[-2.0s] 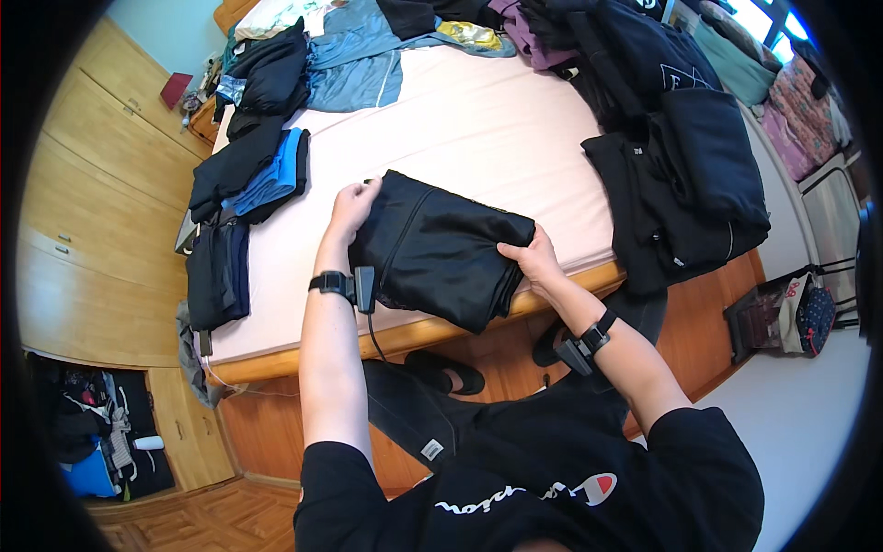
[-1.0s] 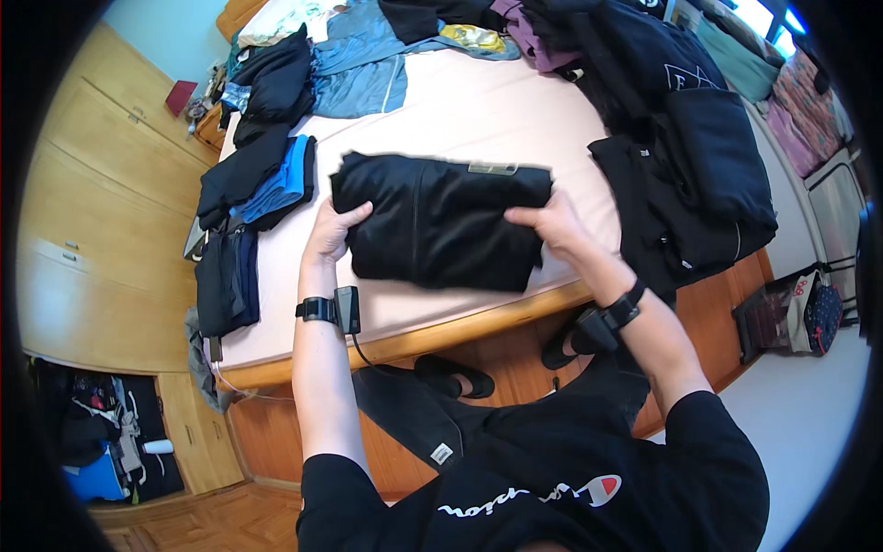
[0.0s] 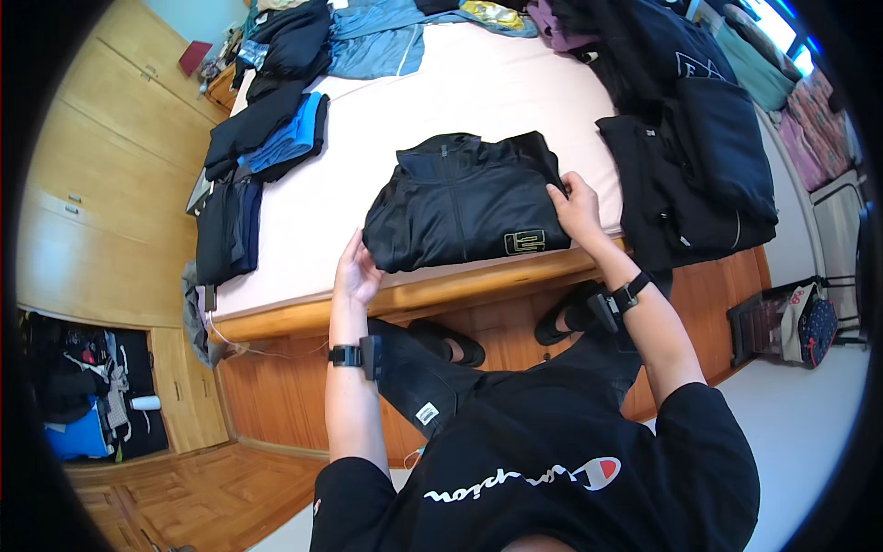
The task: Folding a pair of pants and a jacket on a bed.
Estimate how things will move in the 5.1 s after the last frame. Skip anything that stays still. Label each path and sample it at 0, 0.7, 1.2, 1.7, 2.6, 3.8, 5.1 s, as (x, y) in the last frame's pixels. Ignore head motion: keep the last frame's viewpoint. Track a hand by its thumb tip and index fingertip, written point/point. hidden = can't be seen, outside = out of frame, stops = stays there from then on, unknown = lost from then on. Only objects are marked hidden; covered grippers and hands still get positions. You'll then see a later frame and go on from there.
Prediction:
black zip jacket with gold logo: (466, 203) (461, 200) (466, 200) (670, 98) (699, 164) (728, 181) (728, 181)
left hand: (363, 230)/(377, 229) (367, 200)/(359, 211) (398, 189)/(409, 195) (654, 56)/(657, 62) (725, 169)/(707, 100) (403, 251)/(370, 224) (394, 135)/(366, 112)
right hand: (547, 185)/(557, 184) (543, 178)/(555, 186) (528, 184)/(537, 163) (769, 100)/(771, 90) (719, 120)/(735, 96) (598, 77)/(598, 51) (469, 93)/(483, 64)

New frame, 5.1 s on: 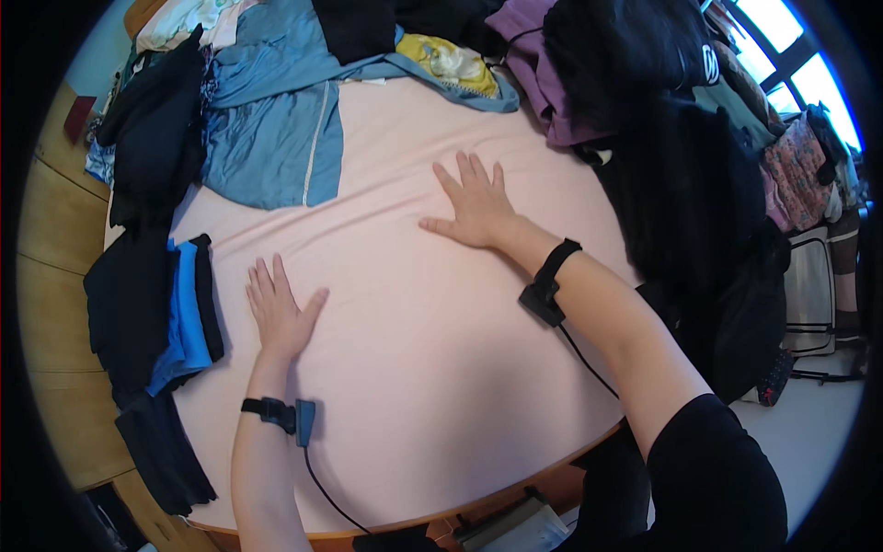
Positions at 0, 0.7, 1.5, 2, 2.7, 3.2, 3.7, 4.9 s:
black pants with tan waistband: (356, 25) (356, 25) (354, 49) (352, 42) (263, 339) (262, 276) (259, 297) (226, 286)
black drawstring pants: (448, 19) (448, 19) (448, 19) (448, 19) (448, 19) (448, 19) (441, 27) (375, 203)
left hand: (320, 293)/(272, 256) (325, 312)/(278, 278) (334, 314)/(287, 279) (265, 292)/(284, 288) (256, 383)/(238, 354) (351, 309)/(291, 290) (339, 334)/(288, 319) (310, 347)/(306, 356)
right hand: (425, 223)/(442, 163) (417, 175)/(430, 149) (376, 40)/(382, 40) (369, 519)/(384, 506) (542, 363)/(521, 358) (476, 8)/outside (444, 58)/(438, 35) (680, 545)/(680, 532)

